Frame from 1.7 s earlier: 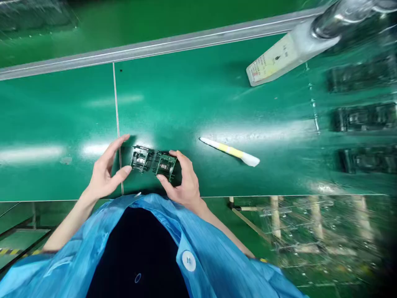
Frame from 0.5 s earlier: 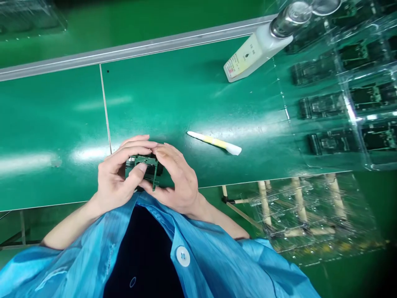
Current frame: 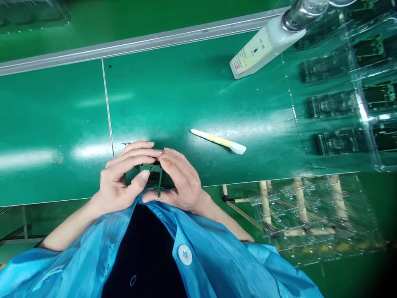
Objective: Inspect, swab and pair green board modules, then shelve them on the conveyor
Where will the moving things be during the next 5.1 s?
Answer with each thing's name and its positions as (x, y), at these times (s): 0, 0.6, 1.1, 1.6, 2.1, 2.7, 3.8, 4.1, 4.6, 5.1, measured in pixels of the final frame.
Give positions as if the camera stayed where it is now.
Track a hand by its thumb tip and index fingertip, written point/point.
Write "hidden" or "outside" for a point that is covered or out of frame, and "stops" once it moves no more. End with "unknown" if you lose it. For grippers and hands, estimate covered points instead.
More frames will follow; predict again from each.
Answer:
green board module: hidden (131, 156) (123, 163) (125, 164) (134, 170) (124, 169) (125, 170) (125, 171) (126, 170) (123, 157)
green board module: (151, 175) (151, 158) (140, 165) (145, 165) (157, 165) (150, 169) (148, 168) (147, 169) (148, 168) (148, 158)
left hand: (149, 173)/(162, 160) (136, 170)/(132, 143) (131, 180)/(127, 147) (133, 179)/(127, 145) (138, 194)/(127, 150) (133, 191)/(115, 150) (130, 188)/(119, 154) (132, 188)/(120, 155) (131, 184)/(121, 156) (140, 185)/(120, 138)
right hand: (140, 192)/(157, 160) (140, 169)/(150, 141) (142, 182)/(138, 150) (149, 178)/(144, 150) (150, 174)/(156, 147) (145, 185)/(150, 151) (143, 184)/(146, 150) (143, 184)/(145, 152) (143, 184)/(147, 152) (182, 158)/(194, 128)

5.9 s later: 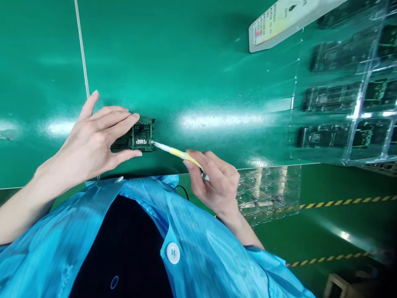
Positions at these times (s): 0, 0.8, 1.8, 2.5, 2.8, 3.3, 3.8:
green board module: (107, 136) (107, 136) (107, 136) (113, 142) (114, 146) (115, 146) (91, 110)
green board module: (143, 135) (142, 136) (142, 137) (139, 141) (139, 146) (141, 145) (169, 124)
white and yellow swab stick: (178, 153) (164, 149) (226, 123) stops
left hand: (144, 156)/(143, 124) (144, 155)/(146, 119) (106, 171)/(84, 94) (121, 158)/(114, 123) (120, 163)/(110, 123) (123, 164)/(113, 128) (91, 127)/(103, 143)
right hand: (187, 159)/(180, 152) (170, 151)/(164, 144) (184, 153)/(213, 114) (142, 154)/(144, 124) (141, 161)/(143, 129) (142, 159)/(146, 124) (169, 144)/(160, 153)

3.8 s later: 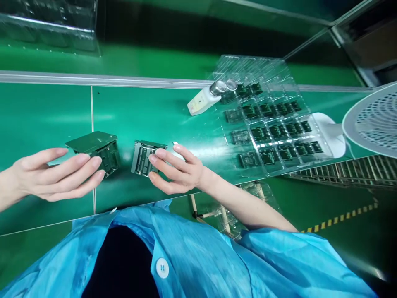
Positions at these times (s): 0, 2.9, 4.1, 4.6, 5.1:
green board module: hidden hidden hidden outside (49, 76)
green board module: hidden hidden hidden outside (61, 67)
left hand: (96, 164)/(105, 174) (124, 169)/(127, 158) unknown
right hand: (150, 173)/(144, 180) (258, 22)/(243, 35) outside outside (50, 73)/(51, 56)

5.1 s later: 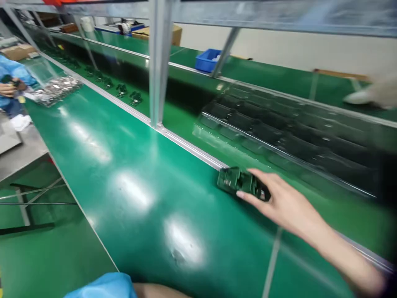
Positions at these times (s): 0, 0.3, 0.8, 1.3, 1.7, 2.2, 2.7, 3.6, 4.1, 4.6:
green board module: (229, 180) outside outside outside outside outside outside outside outside outside
green board module: (253, 187) outside outside outside outside hidden outside outside outside outside
right hand: (237, 185)/(243, 169) outside outside outside outside unknown

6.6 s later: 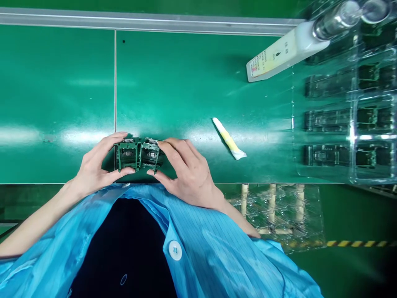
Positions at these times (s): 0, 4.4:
left hand: (135, 168)/(127, 136) (184, 176)/(200, 165)
right hand: (151, 166)/(152, 141) outside

